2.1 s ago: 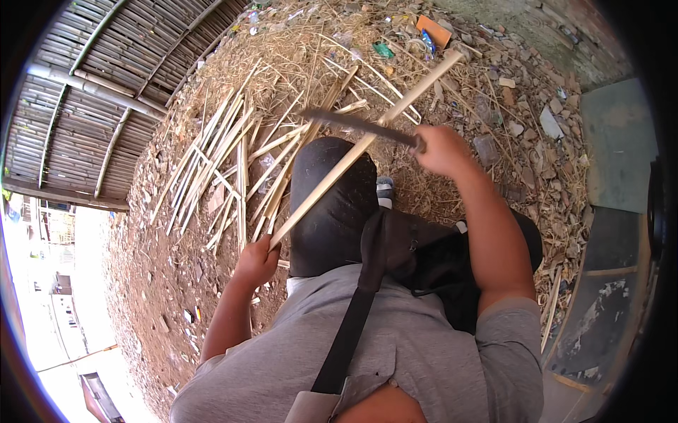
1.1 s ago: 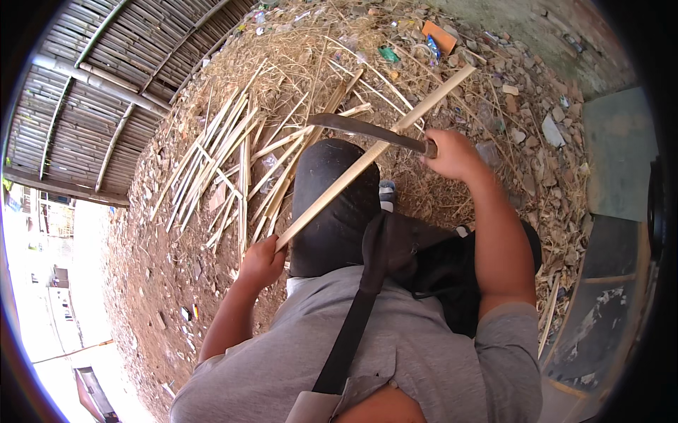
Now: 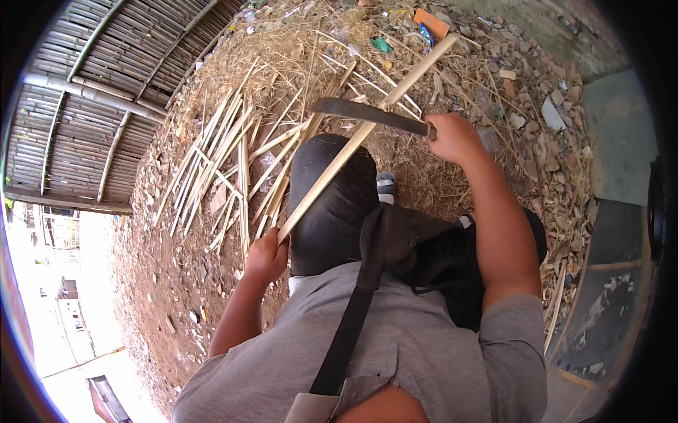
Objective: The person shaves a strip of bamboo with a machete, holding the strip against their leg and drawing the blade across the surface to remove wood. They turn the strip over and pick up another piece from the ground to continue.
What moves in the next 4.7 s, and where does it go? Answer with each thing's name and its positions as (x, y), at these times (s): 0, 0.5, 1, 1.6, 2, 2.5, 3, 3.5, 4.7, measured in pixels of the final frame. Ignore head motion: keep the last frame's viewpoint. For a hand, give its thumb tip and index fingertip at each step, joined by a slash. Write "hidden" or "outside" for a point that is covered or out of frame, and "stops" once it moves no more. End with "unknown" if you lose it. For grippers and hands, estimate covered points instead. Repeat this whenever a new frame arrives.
machete with wooden handle: (375, 115) (341, 162) (369, 116) (356, 129) (366, 110) (387, 93) (350, 158) (395, 85) (360, 97)
long pale bamboo strip: (362, 133) (361, 127) (362, 128) (371, 119) (378, 112) (383, 117) (383, 108) (379, 118) (361, 96)
left hand: (284, 239)/(278, 241) (283, 238)/(278, 241) (291, 240)/(283, 242) (294, 224)/(283, 227) (301, 219)/(289, 225) (297, 223)/(285, 230) (294, 224)/(281, 231) (295, 221)/(285, 228) (286, 213)/(277, 221)
right hand: (428, 140)/(428, 136) (410, 163)/(406, 150) (421, 149)/(431, 134) (401, 157)/(425, 137) (419, 134)/(432, 120) (445, 132)/(450, 121) (423, 151)/(429, 144) (420, 143)/(429, 135) (409, 140)/(412, 132)

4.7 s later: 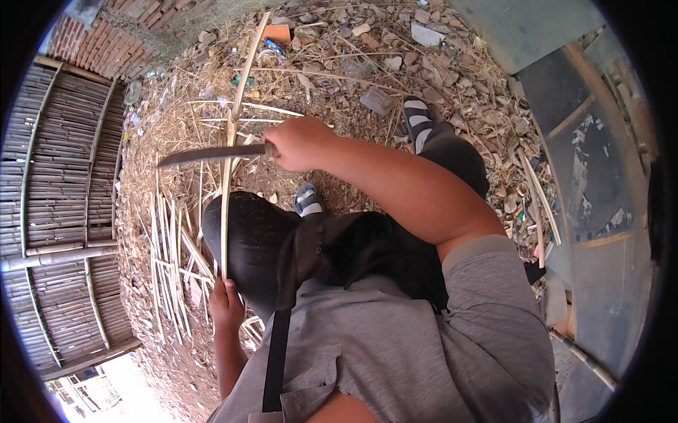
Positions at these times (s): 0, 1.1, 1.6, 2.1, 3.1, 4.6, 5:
machete with wooden handle: (219, 152) (239, 144) (258, 125) (241, 201) (246, 192) (246, 132) (226, 216)
long pale bamboo strip: (230, 145) (253, 150) (262, 151) (251, 150) (253, 152) (245, 163) (244, 159)
left hand: (228, 278)/(230, 287) (237, 278)/(236, 290) (243, 278)/(238, 287) (240, 280)/(237, 288) (240, 284)/(238, 290) stops
right hand: (280, 158)/(280, 149) (305, 140)/(302, 130) (316, 129)/(318, 118) (295, 164)/(292, 155) (295, 158)/(291, 150) (293, 152)/(303, 122) (278, 201)/(276, 174)

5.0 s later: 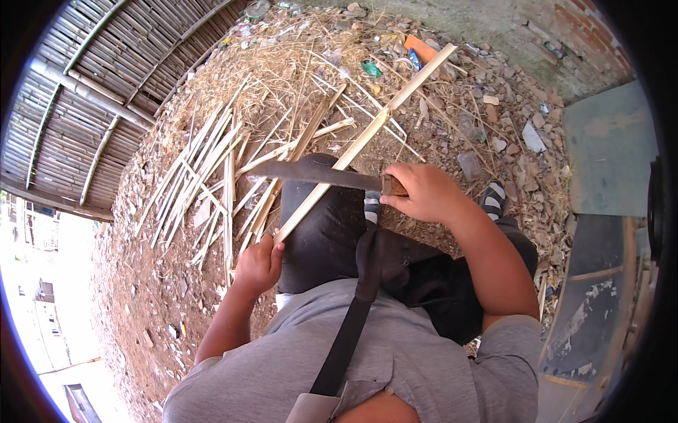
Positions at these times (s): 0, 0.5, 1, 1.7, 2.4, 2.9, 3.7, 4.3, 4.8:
machete with wooden handle: (326, 176) (351, 150) (346, 169) (382, 116) (372, 127) (321, 174) (320, 167) (371, 119) (355, 145)
left hand: (281, 246)/(271, 248) (284, 244)/(273, 248) (284, 247)/(273, 249) (288, 248)/(276, 254) (281, 256)/(268, 261) (281, 260)/(268, 263) (276, 256)/(265, 263) (278, 254)/(267, 258) (280, 245)/(266, 241)
right hand: (385, 197)/(395, 174) (407, 175)/(417, 159) (408, 185)/(418, 172) (420, 165)/(425, 157) (427, 159)/(433, 150) (394, 179)/(399, 172) (389, 185)/(394, 174) (421, 160)/(427, 153) (419, 168)/(422, 155)

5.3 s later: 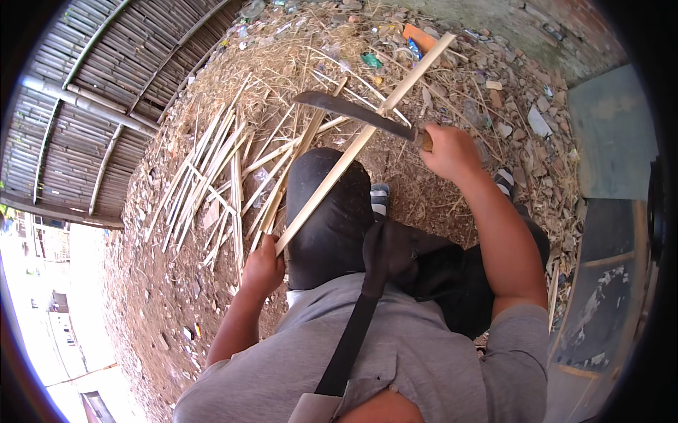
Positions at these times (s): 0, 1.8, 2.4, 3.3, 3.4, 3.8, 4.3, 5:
machete with wooden handle: (362, 114) (332, 159) (359, 117) (363, 118) (363, 118) (325, 171) (363, 120) (438, 91)
long pale bamboo strip: (361, 140) (351, 145) (352, 148) (354, 148) (352, 150) (352, 153) (355, 152) (341, 168)
left hand: (276, 256)/(276, 242) (272, 263)/(276, 254) (277, 264)/(278, 253) (272, 262)/(273, 248) (272, 262)/(273, 248) (268, 268)/(269, 256) (277, 265)/(279, 254) (260, 271)/(261, 261)
right hand: (423, 148)/(430, 140) (396, 174)/(401, 164) (405, 162)/(410, 151) (408, 164)/(412, 152) (404, 165)/(407, 153) (396, 173)/(400, 163) (409, 163)/(412, 152) (461, 138)/(458, 130)

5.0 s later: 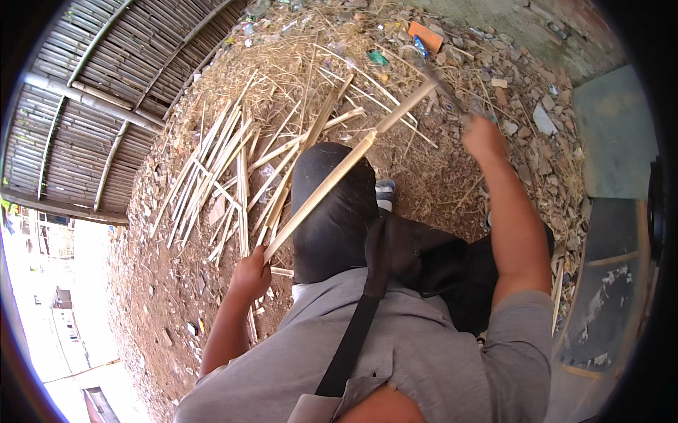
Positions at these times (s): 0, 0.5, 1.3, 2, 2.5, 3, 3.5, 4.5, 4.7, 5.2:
machete with wooden handle: (444, 89) (388, 86) (357, 114) (360, 116) (372, 105) (362, 112) (377, 110) (364, 107) (320, 178) (371, 115)
long pale bamboo strip: (347, 164) (342, 144) (356, 150) (359, 150) (365, 137) (362, 142) (371, 143) (364, 134) (362, 137) (353, 142)
left hand: (266, 266)/(266, 256) (266, 263)/(266, 255) (277, 266)/(277, 255) (280, 266)/(279, 255) (285, 257)/(283, 247) (284, 255)/(283, 242) (288, 254)/(287, 241) (281, 250)/(281, 238) (279, 254)/(280, 242) (279, 255)/(278, 247)
right hand: (467, 135)/(464, 127) (434, 136)/(435, 123) (420, 149)/(422, 140) (420, 151)/(422, 143) (430, 145)/(434, 140) (407, 158)/(410, 152) (436, 145)/(439, 136) (403, 155)/(408, 143) (388, 181)/(389, 170) (422, 153)/(423, 135)

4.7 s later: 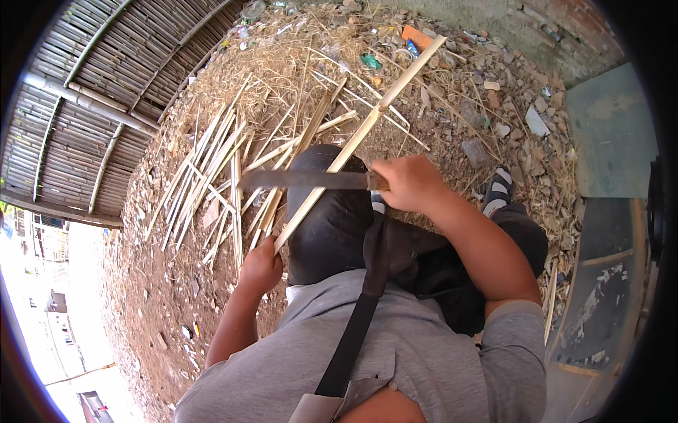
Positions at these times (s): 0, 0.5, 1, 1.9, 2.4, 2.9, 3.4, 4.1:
machete with wooden handle: (315, 180) (365, 118) (340, 137) (359, 115) (354, 118) (320, 170) (368, 108) (369, 122)
left hand: (274, 256)/(275, 244) (273, 256)/(272, 249) (272, 259)/(271, 245) (273, 261)/(272, 251) (282, 252)/(267, 241) (290, 236)/(274, 246) (276, 234)/(264, 239) (282, 237)/(270, 245)
right hand: (382, 183)/(382, 173) (416, 156)/(417, 138) (389, 170)/(395, 158) (392, 162)/(400, 144) (405, 158)/(409, 142) (392, 166)/(393, 156) (401, 160)/(406, 154) (423, 145)/(421, 133)

